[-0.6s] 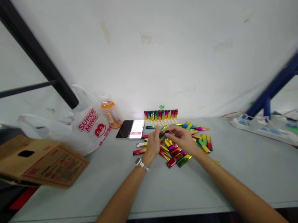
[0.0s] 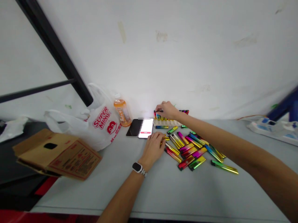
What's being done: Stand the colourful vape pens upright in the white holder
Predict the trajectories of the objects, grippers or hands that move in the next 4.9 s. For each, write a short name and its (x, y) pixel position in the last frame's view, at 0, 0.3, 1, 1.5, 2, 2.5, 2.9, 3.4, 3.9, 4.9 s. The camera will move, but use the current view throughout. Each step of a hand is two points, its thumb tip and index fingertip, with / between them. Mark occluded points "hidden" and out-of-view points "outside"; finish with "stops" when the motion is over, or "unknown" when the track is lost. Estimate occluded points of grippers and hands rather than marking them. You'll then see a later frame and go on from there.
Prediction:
blue and gold vape pen: (162, 127) (162, 127) (162, 127) (162, 127) (160, 127) (163, 124) (174, 127) (170, 133) (171, 135) (171, 135)
left hand: (164, 140)/(166, 139) (164, 138)/(166, 139) (164, 138)/(165, 139) (164, 138)/(166, 139) (160, 135)/(162, 137) (158, 131)/(158, 130) (181, 127)/(178, 126) (178, 128)/(176, 133) (177, 133)/(176, 141) (179, 132)/(176, 141)
right hand: (157, 113)/(157, 112) (157, 113)/(156, 112) (158, 112)/(157, 112) (159, 113)/(159, 114) (162, 129)/(162, 127) (164, 128)/(166, 129) (178, 133)/(178, 136) (178, 142)/(178, 146) (179, 146)/(182, 151) (179, 146)/(181, 151)

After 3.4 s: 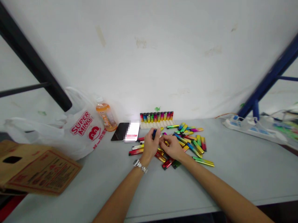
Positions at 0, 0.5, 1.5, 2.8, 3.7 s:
blue and gold vape pen: (154, 134) (155, 136) (155, 137) (153, 141) (141, 118)
left hand: (159, 130)/(158, 135) (160, 134)/(158, 142) (161, 133)/(158, 142) unknown
right hand: (160, 143)/(161, 146) (161, 146)/(164, 151) (161, 147)/(163, 151) (157, 143)/(152, 138) (138, 117)/(138, 116)

